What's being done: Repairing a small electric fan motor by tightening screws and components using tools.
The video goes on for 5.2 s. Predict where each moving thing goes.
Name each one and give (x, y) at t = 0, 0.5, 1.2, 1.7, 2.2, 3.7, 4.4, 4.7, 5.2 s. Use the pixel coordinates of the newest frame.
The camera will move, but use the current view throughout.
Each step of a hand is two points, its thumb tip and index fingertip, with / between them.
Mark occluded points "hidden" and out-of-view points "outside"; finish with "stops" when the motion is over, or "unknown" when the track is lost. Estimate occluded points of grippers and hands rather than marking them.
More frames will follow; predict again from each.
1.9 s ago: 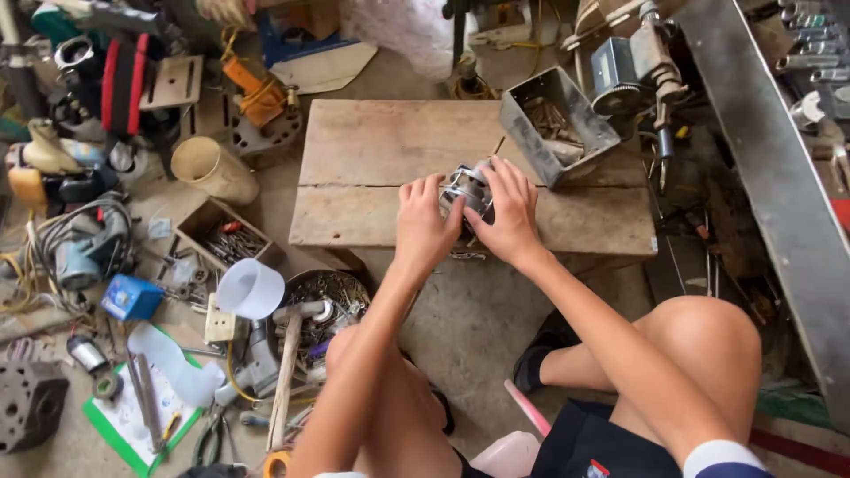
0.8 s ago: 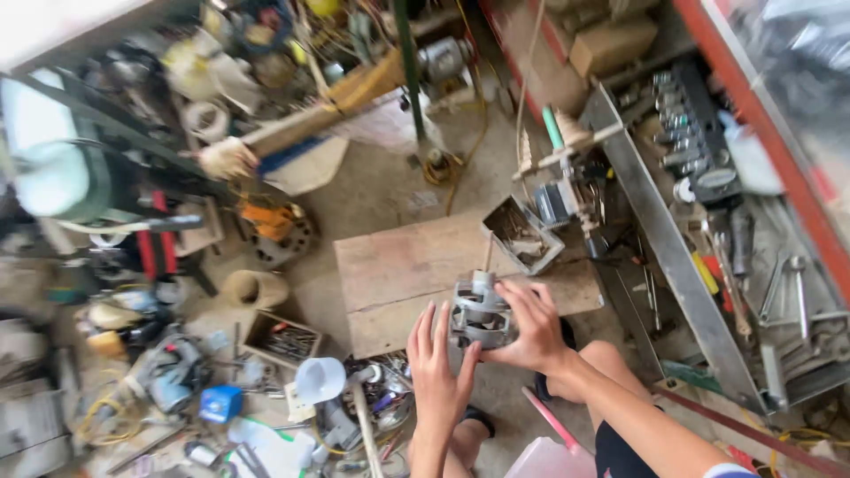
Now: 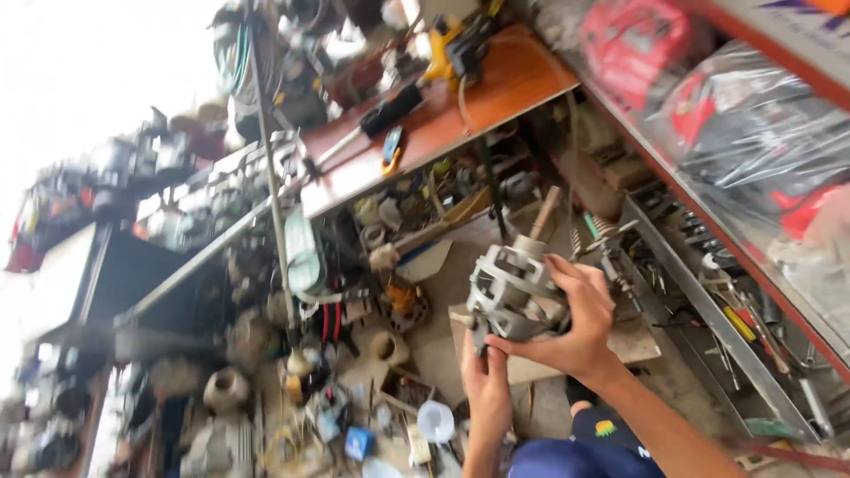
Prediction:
fan motor with black bracket and rusty shaft: (518, 292) (804, 266) outside outside outside hidden hidden hidden hidden
left hand: (494, 342)/(484, 314) (697, 281)/(698, 236) outside outside outside unknown
right hand: (488, 334)/(543, 264) (776, 308)/outside outside outside outside unknown

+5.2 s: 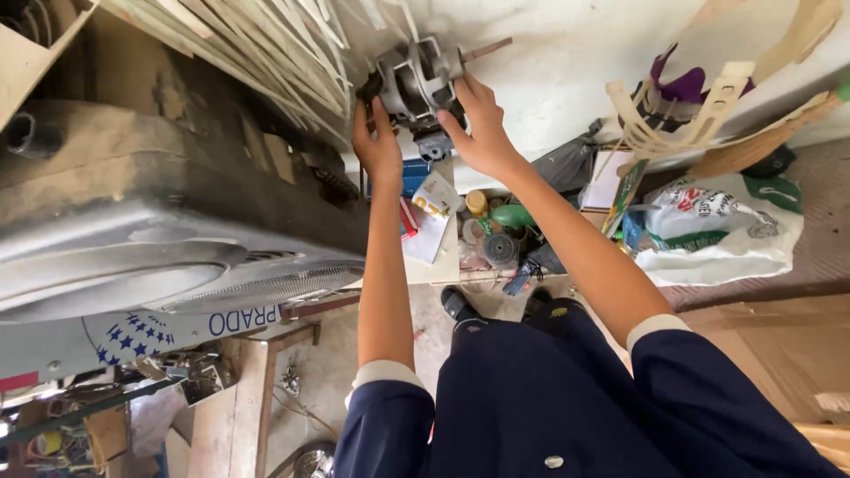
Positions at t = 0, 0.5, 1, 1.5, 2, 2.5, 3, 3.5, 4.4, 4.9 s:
fan motor with black bracket and rusty shaft: (417, 82) (417, 103) (412, 103) (425, 157) (473, 189) (543, 227) (561, 294) (547, 255) (562, 246) (566, 286)
grey metal fan motor housing with gearbox: (424, 111) (424, 111) (424, 111) (424, 111) (424, 111) (424, 111) (424, 111) (424, 111) (519, 227) (517, 272)
left hand: (380, 103)/(365, 99) (376, 125)/(379, 113) (386, 148)/(396, 151) (384, 203)/(407, 177) (439, 205)/(444, 195) (492, 244)/(497, 242) (514, 302)/(506, 293) (513, 249)/(517, 229) (518, 239)/(508, 216) (519, 291)/(500, 265)
right hand: (442, 117)/(452, 78) (448, 128)/(468, 103) (452, 155)/(457, 139) (442, 135)/(446, 119) (501, 172)/(506, 168) (562, 230)/(574, 220) (578, 299)/(587, 295) (556, 259)/(562, 256) (576, 256)/(583, 251) (581, 295)/(590, 289)

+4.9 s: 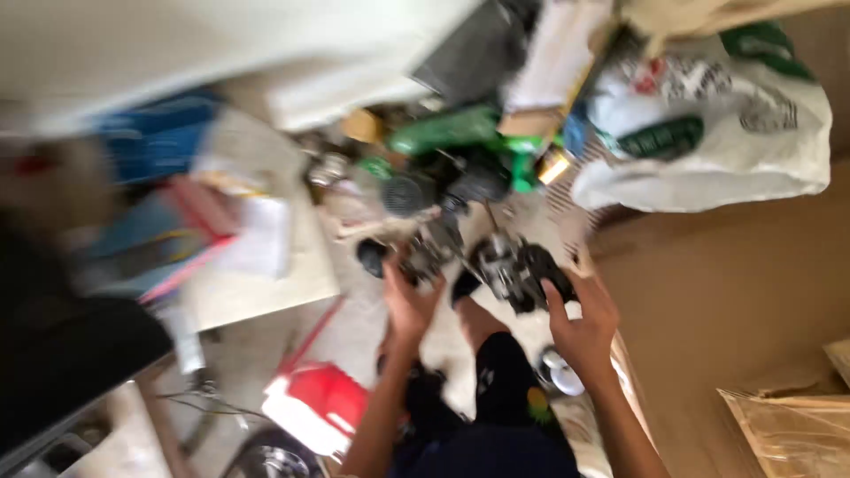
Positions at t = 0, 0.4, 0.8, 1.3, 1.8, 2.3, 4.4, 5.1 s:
fan motor with black bracket and rusty shaft: (515, 271) (424, 389) hidden hidden hidden hidden hidden hidden
grey metal fan motor housing with gearbox: (432, 248) (333, 355) (149, 385) (250, 332) (244, 302) (259, 310) (233, 333) (189, 351)
left hand: (441, 277)/(400, 245) (380, 359)/(322, 338) (271, 339)/(138, 326) (309, 326)/(232, 306) (296, 304)/(225, 279) (310, 315)/(240, 288) (291, 344)/(202, 314) (201, 308)/(239, 292)
right hand: (543, 284)/(557, 270) (476, 387)/(492, 352) outside/(370, 320) unknown

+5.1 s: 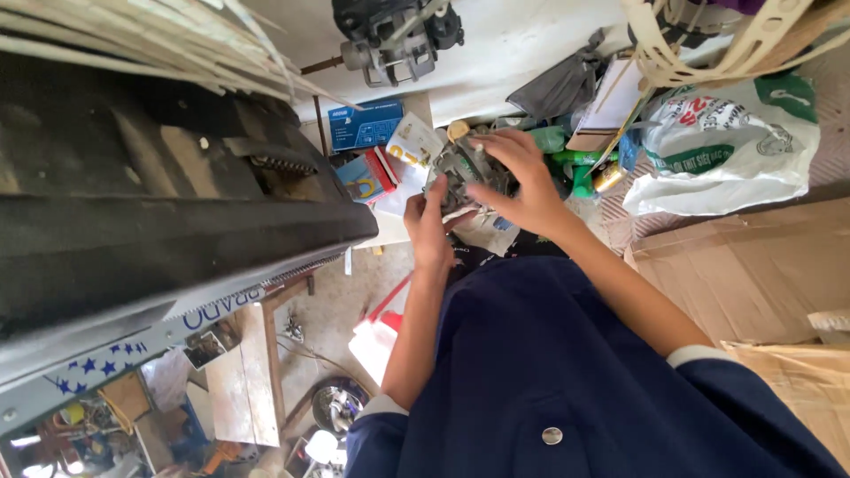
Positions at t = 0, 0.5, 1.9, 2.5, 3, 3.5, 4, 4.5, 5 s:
grey metal fan motor housing with gearbox: (467, 175) (417, 181) (446, 154) outside outside outside outside outside outside
left hand: (440, 181)/(438, 187) (398, 204)/(409, 207) (410, 194)/(426, 202) (412, 53)/(391, 34) outside outside outside (384, 2)/outside (406, 3)/outside
right hand: (471, 190)/(473, 146) (422, 139)/(422, 144) (465, 141)/(453, 108) (545, 33)/outside (486, 1)/outside outside (469, 25)/outside (440, 48)/outside (474, 40)/outside

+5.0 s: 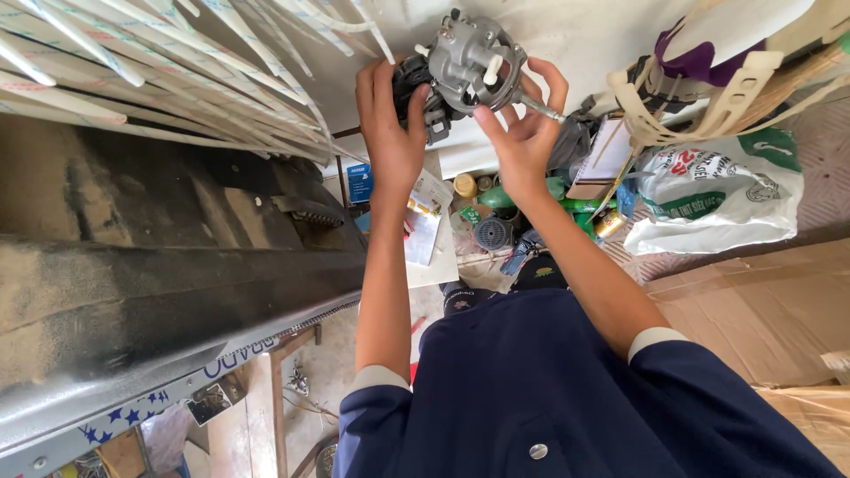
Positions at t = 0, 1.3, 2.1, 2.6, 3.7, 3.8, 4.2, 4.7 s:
grey metal fan motor housing with gearbox: (474, 64) (505, 87) (505, 87) (505, 87) hidden hidden hidden hidden
left hand: (423, 85)/(399, 54) (436, 107)/(402, 64) (493, 185)/(477, 159) (677, 234)/(713, 205) outside outside outside outside
right hand: (480, 112)/(533, 61) (554, 98)/(526, 91) (580, 185)/(588, 167) outside outside outside outside outside

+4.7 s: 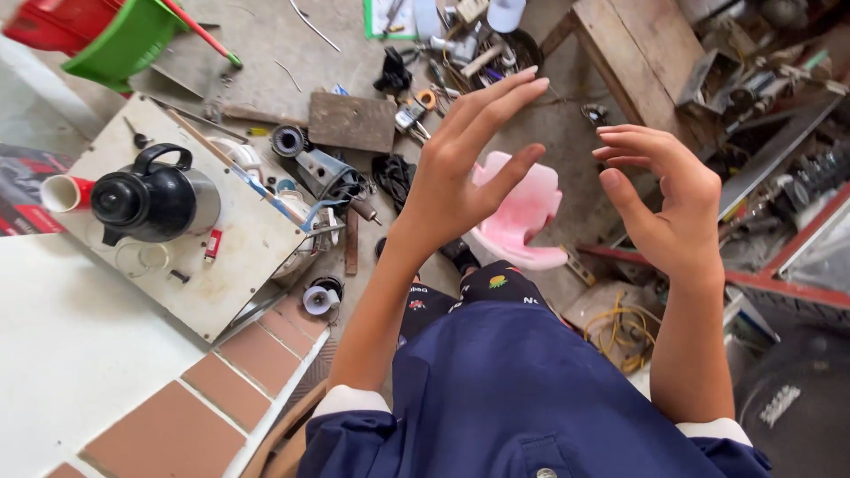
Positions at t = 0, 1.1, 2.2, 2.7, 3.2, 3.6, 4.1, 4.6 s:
left hand: (536, 153)/(532, 87) (440, 17)/outside outside outside outside outside outside outside
right hand: (602, 169)/(607, 134) (517, 45)/outside outside outside outside outside outside outside

